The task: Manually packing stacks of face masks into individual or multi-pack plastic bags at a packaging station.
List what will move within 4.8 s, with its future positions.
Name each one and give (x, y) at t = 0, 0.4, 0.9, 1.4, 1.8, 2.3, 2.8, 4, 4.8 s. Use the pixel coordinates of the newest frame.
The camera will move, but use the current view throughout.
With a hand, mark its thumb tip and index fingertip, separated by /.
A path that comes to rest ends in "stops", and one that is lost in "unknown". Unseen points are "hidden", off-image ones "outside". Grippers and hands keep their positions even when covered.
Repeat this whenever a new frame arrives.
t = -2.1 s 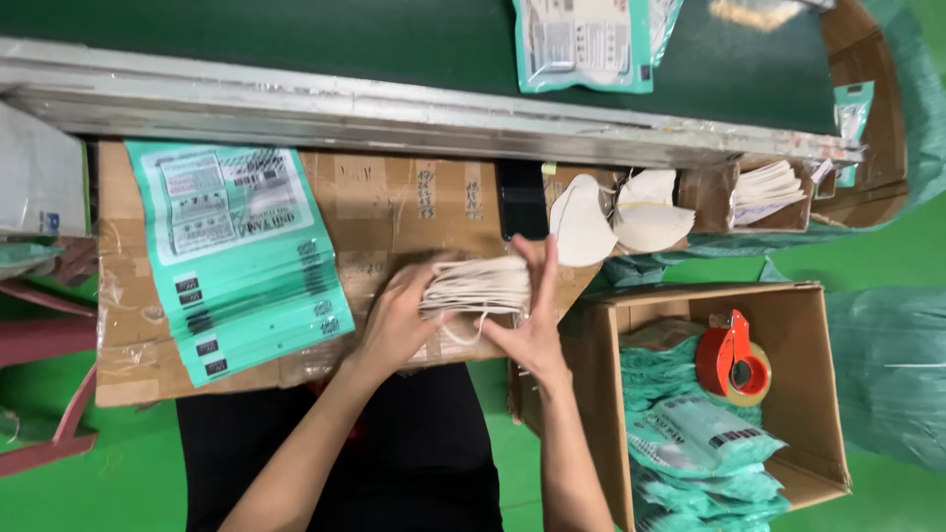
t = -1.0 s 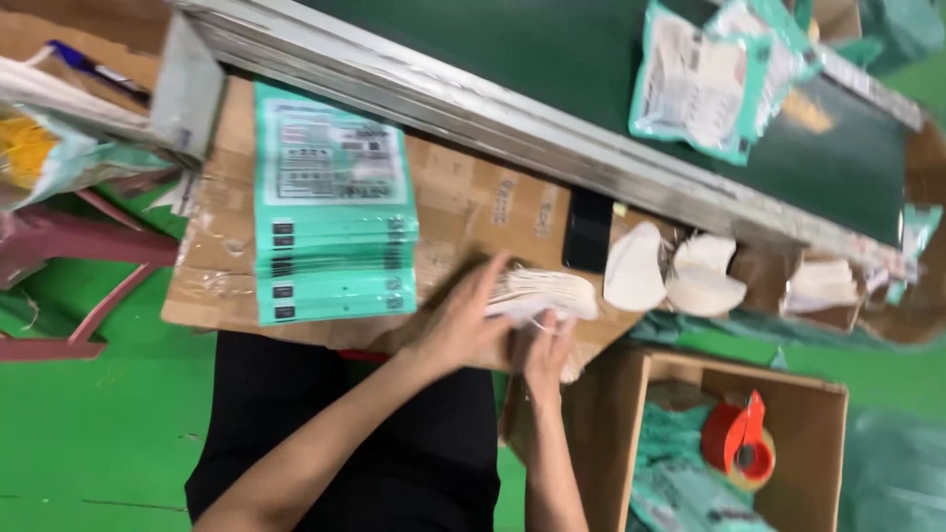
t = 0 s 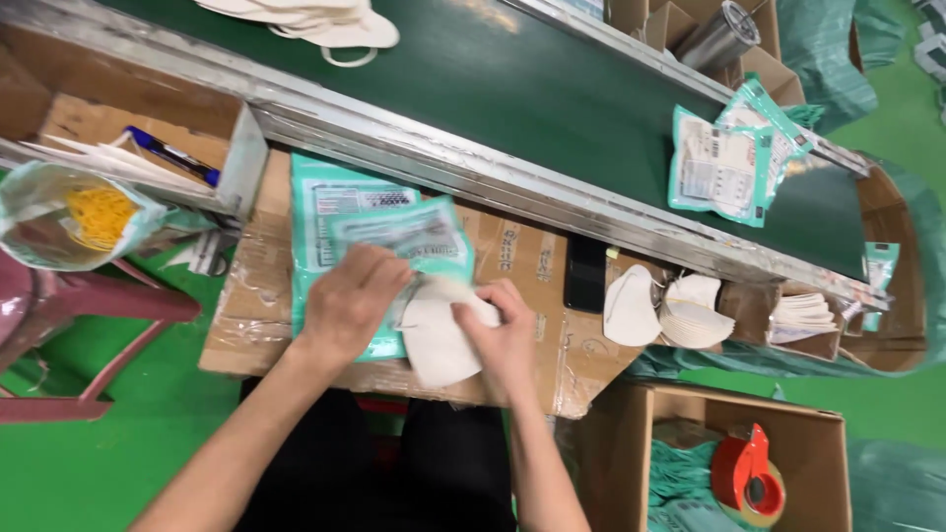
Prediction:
stack of white face masks: (443, 328) (464, 330) (487, 270) (498, 332) (510, 398) (500, 392) (503, 398) hidden hidden
teal printed plastic mask bag: (399, 251) (432, 265) (453, 270) (489, 347) (505, 387) (491, 383) (521, 375) (815, 174) (815, 174)
pile of empty teal mask bags: (352, 251) (352, 251) (352, 251) (352, 251) (352, 251) (352, 251) (352, 251) (381, 291) (373, 281)
teal printed plastic mask bag: hidden (346, 236) (346, 236) (346, 236) (346, 236) (346, 236) (346, 236) (374, 257) (371, 257)
left hand: (402, 275)/(402, 270) (414, 313)/(409, 280) (475, 360)/(481, 344) (468, 356)/(466, 335) (461, 350)/(460, 346) (484, 368)/(487, 356) (481, 371)/(476, 357) (326, 261)/(335, 240) (327, 256)/(320, 233)
right hand: (459, 310)/(469, 303) (487, 315)/(493, 305) (487, 326)/(481, 317) (536, 347)/(545, 321) (576, 339)/(576, 342) (516, 364)/(518, 368) (543, 366)/(543, 365) (477, 253)/(469, 250) (458, 270)/(461, 242)

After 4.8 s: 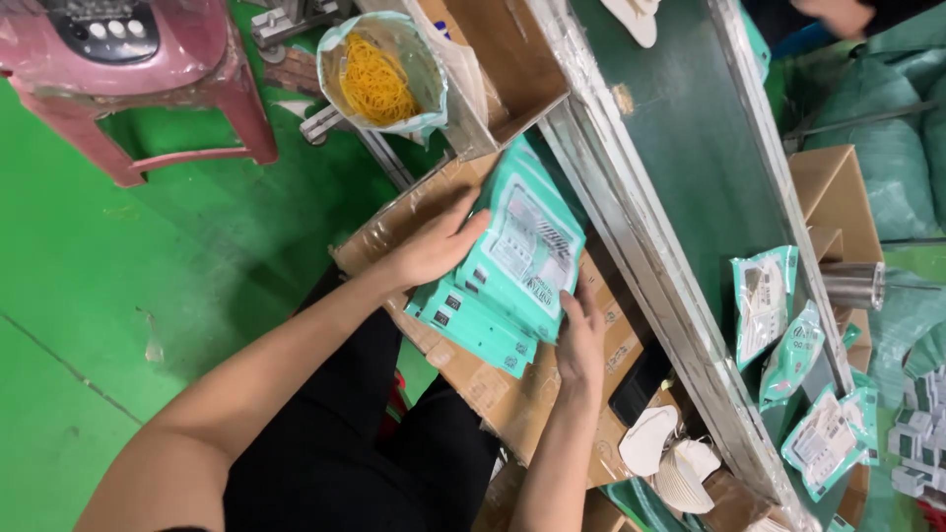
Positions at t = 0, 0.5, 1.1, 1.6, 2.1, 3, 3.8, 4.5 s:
pile of empty teal mask bags: (503, 263) (488, 258) (544, 226) stops
stack of white face masks: (636, 15) (636, 15) (636, 15) (714, 125) (691, 357) (652, 356) (604, 293) (587, 285)
teal printed plastic mask bag: (522, 244) (510, 238) (557, 208) (557, 208) (557, 208) (557, 208) (576, 207) (567, 209)
left hand: (483, 219)/(474, 192) (501, 194)/(479, 165) (569, 210)/(585, 142) (710, 162)/(724, 158) (635, 376)/(682, 280) (611, 348)/(640, 289) (566, 265)/(574, 260) (556, 285)/(543, 238)
right hand: (565, 294)/(573, 271) (560, 256)/(562, 242) (593, 291)/(579, 265) (653, 329)/(681, 311) (651, 363)/(706, 342) (623, 374)/(628, 361) (622, 291)/(640, 273) (599, 292)/(628, 284)

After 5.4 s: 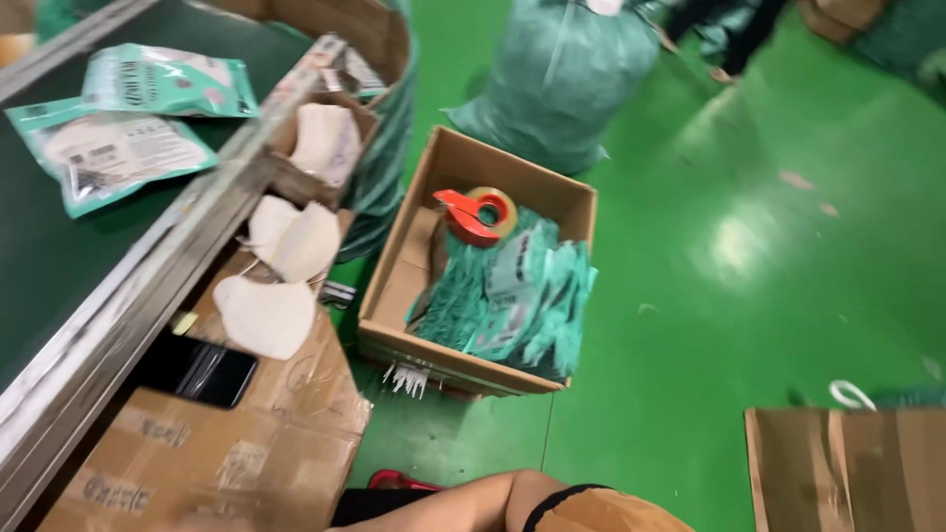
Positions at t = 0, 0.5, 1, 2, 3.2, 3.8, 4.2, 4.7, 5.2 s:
teal printed plastic mask bag: outside outside outside (5, 234) stops

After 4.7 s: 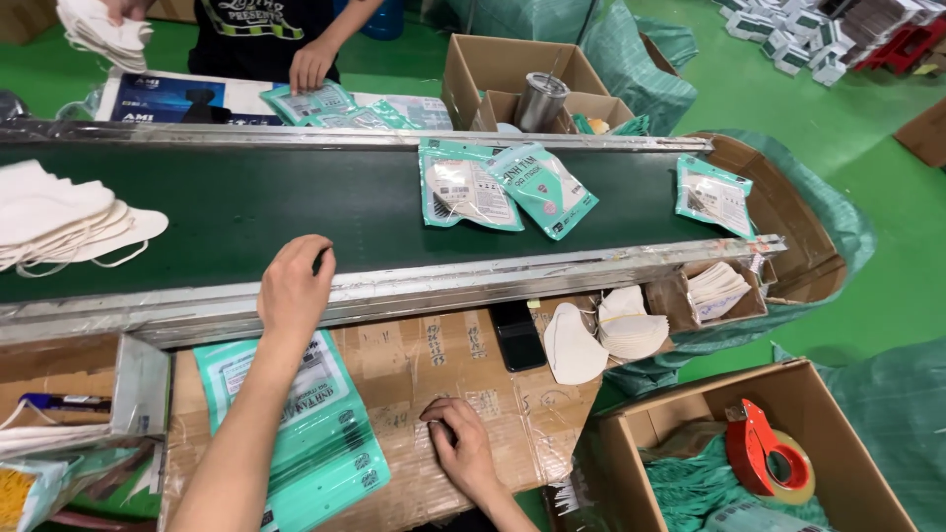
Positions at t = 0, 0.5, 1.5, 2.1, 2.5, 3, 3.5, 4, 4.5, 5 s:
stack of white face masks: (67, 219) (67, 219) (415, 334) (449, 406) (442, 405) (418, 400) (303, 453) (339, 445) (362, 405) (388, 418)
teal printed plastic mask bag: (288, 392) (288, 392) (288, 392) (288, 392) (288, 392) (264, 383) (252, 404) (335, 377) (267, 377) (359, 423)
left hand: (325, 250)/(325, 244) (343, 250)/(342, 246) (456, 379)/(478, 349) (477, 459)/(429, 375) (459, 437)/(429, 384) (286, 436)/(285, 417) (294, 445)/(290, 429) (348, 467)/(342, 466) (337, 439)/(327, 416) (373, 460)/(375, 431)
right hand: (433, 425)/(428, 419) (435, 433)/(429, 428) (486, 379)/(504, 329) (467, 443)/(503, 368) (481, 435)/(485, 402) (486, 394)/(490, 372) (356, 409)/(363, 382) (397, 418)/(398, 397) (395, 454)/(384, 436) (430, 441)/(436, 409)

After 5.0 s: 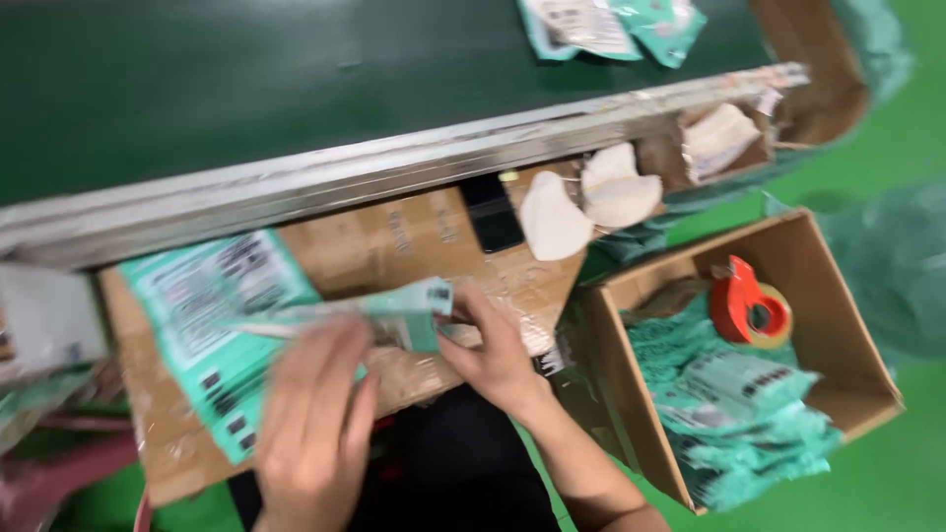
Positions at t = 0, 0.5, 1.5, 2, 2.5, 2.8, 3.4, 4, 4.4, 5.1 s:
pile of empty teal mask bags: (222, 337) (222, 337) (222, 337) (257, 321) (263, 319) (274, 314) (291, 299) (298, 316) (290, 303) (296, 304)
stack of white face masks: (390, 328) (434, 354) hidden hidden hidden hidden hidden hidden hidden hidden
teal printed plastic mask bag: (355, 318) (425, 343) (487, 210) (555, 94) stops
teal printed plastic mask bag: (214, 296) (214, 296) (214, 296) (242, 282) (242, 281) (253, 276) (276, 261) (281, 276) (268, 267) (270, 268)
left hand: (371, 369)/(371, 339) (353, 350)/(343, 326) (378, 311)/(322, 243) (217, 298)/(172, 260) (195, 289)/(157, 269) (206, 284)/(158, 264) (216, 286)/(190, 263) (212, 287)/(204, 262) (220, 315)/(202, 286) (214, 313)/(227, 294)
right hand: (433, 336)/(439, 304) (484, 290)/(485, 283) (518, 198)/(526, 200) (381, 295)/(374, 271) (322, 246)/(313, 236) (323, 241)/(324, 221) (342, 239)/(339, 226) (349, 245)/(340, 232) (357, 245)/(340, 231) (357, 237)/(340, 220)

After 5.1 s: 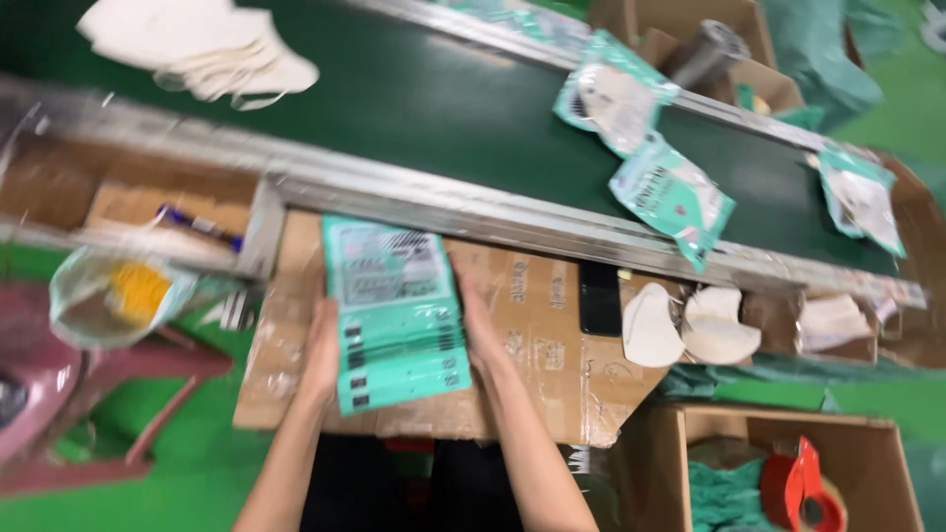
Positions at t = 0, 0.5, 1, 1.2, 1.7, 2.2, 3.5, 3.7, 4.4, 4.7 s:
teal printed plastic mask bag: (673, 199) (728, 166) (860, 212) stops
teal bag filled with masks: (613, 92) (613, 92) (651, 87) (783, 148) stops
stack of white face masks: (207, 44) (207, 44) (207, 44) (207, 44) (396, 54) (590, 328) (585, 359) (543, 332) (473, 365) (509, 349)
teal printed plastic mask bag: (389, 276) (416, 271) (416, 271) (416, 271) (416, 271) (416, 271) (416, 271) (395, 278) (439, 291) (512, 286)
left hand: (333, 299)/(339, 288) (311, 303)/(324, 284) (306, 322)/(315, 304) (305, 316)/(308, 301) (432, 89)/(441, 62) (565, 341)/(580, 264) (441, 348)/(451, 328) (396, 322)/(401, 313) (443, 330)/(445, 319) (488, 355)/(468, 328)
right hand: (466, 271)/(451, 254) (685, 214)/(715, 196) (596, 152)/(619, 136) (618, 182)/(627, 173) (636, 202)/(641, 190) (575, 330)/(584, 293) (606, 369)/(612, 345) (566, 337)/(571, 319) (484, 344)/(492, 335) (531, 336)/(540, 332)

